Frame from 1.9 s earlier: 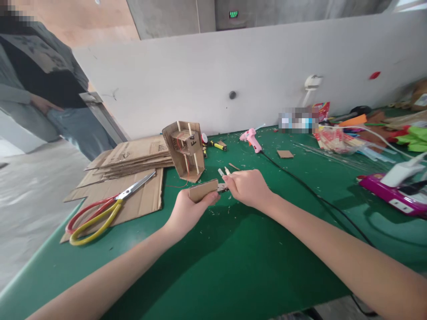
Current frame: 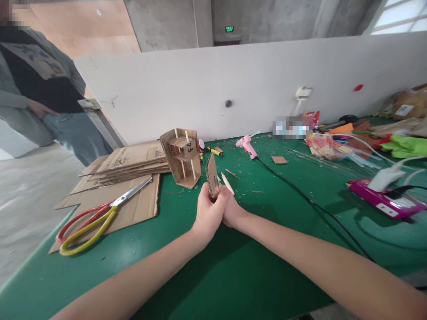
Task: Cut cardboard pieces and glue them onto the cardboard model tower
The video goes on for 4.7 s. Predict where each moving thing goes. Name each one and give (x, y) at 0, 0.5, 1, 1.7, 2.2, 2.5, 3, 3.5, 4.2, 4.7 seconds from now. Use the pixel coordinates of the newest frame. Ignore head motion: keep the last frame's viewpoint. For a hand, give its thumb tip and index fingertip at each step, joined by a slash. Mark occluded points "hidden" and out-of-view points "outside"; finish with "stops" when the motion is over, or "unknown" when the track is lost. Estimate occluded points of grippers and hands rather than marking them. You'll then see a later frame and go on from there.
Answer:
small brown cardboard piece: (212, 176) (219, 169) (206, 158) (193, 159) (175, 153) (184, 161) (196, 168) (204, 175) stops
metal hole punch pliers: (219, 182) (222, 180) (217, 175) (211, 174) (216, 175) (233, 166) (251, 175) stops
left hand: (227, 189)/(222, 187) (230, 183)/(213, 166) (201, 162)/(198, 171) (189, 153)/(188, 157) (183, 149)/(181, 145) (189, 157)/(186, 150) (202, 169)/(202, 161) (210, 180)/(210, 173) (215, 183)/(214, 173) (217, 186)/(216, 175)
right hand: (207, 188)/(212, 194) (212, 177)/(213, 186) (220, 163)/(216, 184) (210, 180)/(219, 191) (216, 181)/(228, 183) (235, 169)/(240, 170) (216, 177)/(209, 172) (214, 184)/(211, 184) (216, 182)/(216, 184) (217, 182)/(216, 181)

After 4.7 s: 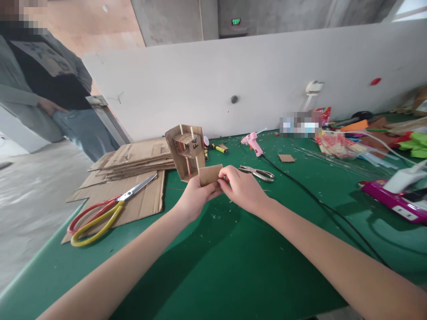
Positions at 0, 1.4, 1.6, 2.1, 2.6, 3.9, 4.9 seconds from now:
left hand: (223, 184)/(222, 172) (221, 182)/(219, 177) (220, 180)/(217, 171) (218, 176)/(216, 172) (217, 179)/(216, 170) (213, 186)/(219, 173) (216, 183)/(217, 178)
right hand: (223, 180)/(221, 179) (221, 189)/(218, 190) (222, 181)/(218, 177) (217, 180)/(212, 176) (219, 178)/(218, 176) (222, 174)/(221, 164) (217, 181)/(217, 171)

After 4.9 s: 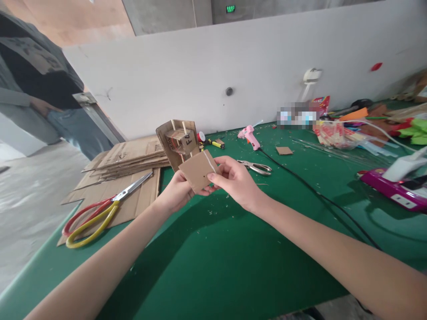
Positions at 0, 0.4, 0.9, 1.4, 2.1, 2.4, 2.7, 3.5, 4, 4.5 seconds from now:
small brown cardboard piece: (199, 171) (200, 167) (212, 166) (210, 170) (195, 160) (189, 161) (193, 159) (198, 163) (215, 169) (216, 175)
white pen: hidden hidden hidden hidden (226, 170) (214, 162) (208, 172) (207, 174) hidden hidden
left hand: (208, 179)/(209, 173) (202, 175)/(210, 174) (217, 177)/(218, 175) (213, 180)/(214, 174) (199, 164)/(196, 164) (192, 168)/(188, 162) (196, 169)/(190, 167) (200, 174)/(197, 169) (203, 187)/(209, 171) (202, 174)/(205, 171)
right hand: (208, 176)/(208, 166) (207, 175)/(212, 167) (217, 177)/(219, 169) (218, 174)/(216, 170) (232, 174)/(231, 175) (221, 168)/(216, 164) (215, 178)/(210, 175) (214, 179)/(210, 178) (216, 176)/(208, 173) (217, 177)/(207, 175)

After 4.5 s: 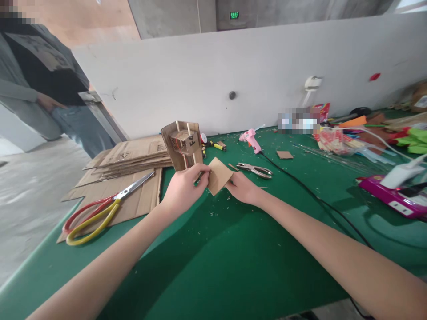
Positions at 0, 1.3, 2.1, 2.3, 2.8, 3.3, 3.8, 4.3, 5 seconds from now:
small brown cardboard piece: (219, 176) (211, 161) (207, 166) (208, 167) (199, 153) (195, 153) (198, 155) stops
white pen: hidden (216, 182) (216, 182) (216, 182) (216, 182) (223, 167) (218, 171) stops
left hand: (206, 175)/(209, 172) (204, 161)/(199, 159) (204, 166)/(198, 164) (205, 167)/(199, 165) (193, 163)/(195, 159) (191, 161)/(191, 155) (192, 163)/(193, 157) (192, 164)/(194, 157) (196, 167)/(196, 162)
right hand: (220, 179)/(210, 176) (221, 182)/(220, 184) (225, 168)/(219, 168) (225, 170)/(219, 169) (228, 166)/(226, 162) (226, 172)/(226, 170) (222, 176)/(223, 173) stops

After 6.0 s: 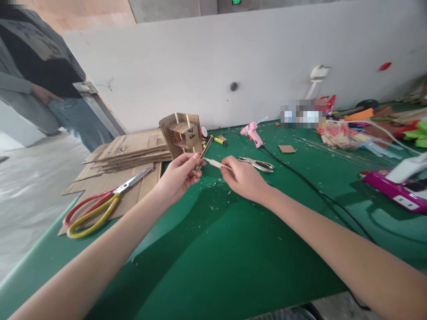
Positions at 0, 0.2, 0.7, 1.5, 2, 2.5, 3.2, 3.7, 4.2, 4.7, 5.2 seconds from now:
small brown cardboard piece: (204, 151) (205, 154) (212, 159) (213, 162) (205, 158) (201, 154) (206, 166) stops
white pen: (218, 164) (217, 165) (218, 168) (216, 183) (207, 180) (197, 163) hidden hidden hidden hidden hidden
left hand: (201, 154)/(201, 159) (204, 157)/(203, 160) (209, 163)/(207, 159) (216, 177)/(212, 160) (210, 170)/(207, 163) (204, 165)/(197, 168) (202, 175)/(207, 182) (203, 173)/(206, 183) (200, 163)/(206, 177) (203, 166)/(204, 179) (204, 169)/(206, 180)
right hand: (223, 169)/(222, 170) (222, 170)/(221, 171) (219, 172)/(217, 171) (214, 174)/(209, 177) (231, 175)/(229, 179) (244, 152)/(238, 154) (233, 167)/(234, 170) (234, 167)/(231, 170) (221, 158)/(216, 160) (215, 165)/(206, 166) (215, 164)/(207, 168)

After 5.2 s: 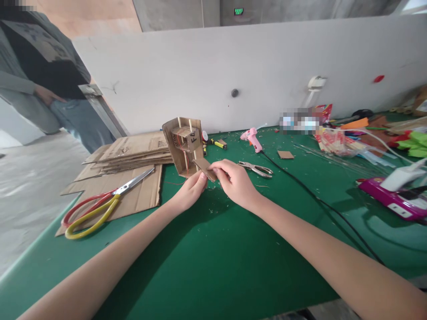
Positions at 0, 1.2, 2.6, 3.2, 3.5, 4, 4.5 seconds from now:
small brown cardboard piece: (206, 168) (206, 167) (210, 168) (214, 169) (216, 160) (206, 160) (210, 165)
white pen: hidden hidden hidden (200, 171) (207, 192) stops
left hand: (205, 173)/(207, 184) (211, 176)/(208, 183) (211, 176)/(208, 185) (207, 172)/(201, 182) (206, 170)/(207, 180) (203, 163)/(201, 166) (211, 171)/(209, 176)
right hand: (216, 169)/(208, 172) (213, 172)/(206, 175) (218, 177)/(210, 171) (223, 172)/(219, 171) (229, 166)/(224, 164) (228, 170)/(219, 170) (219, 174)/(217, 176)

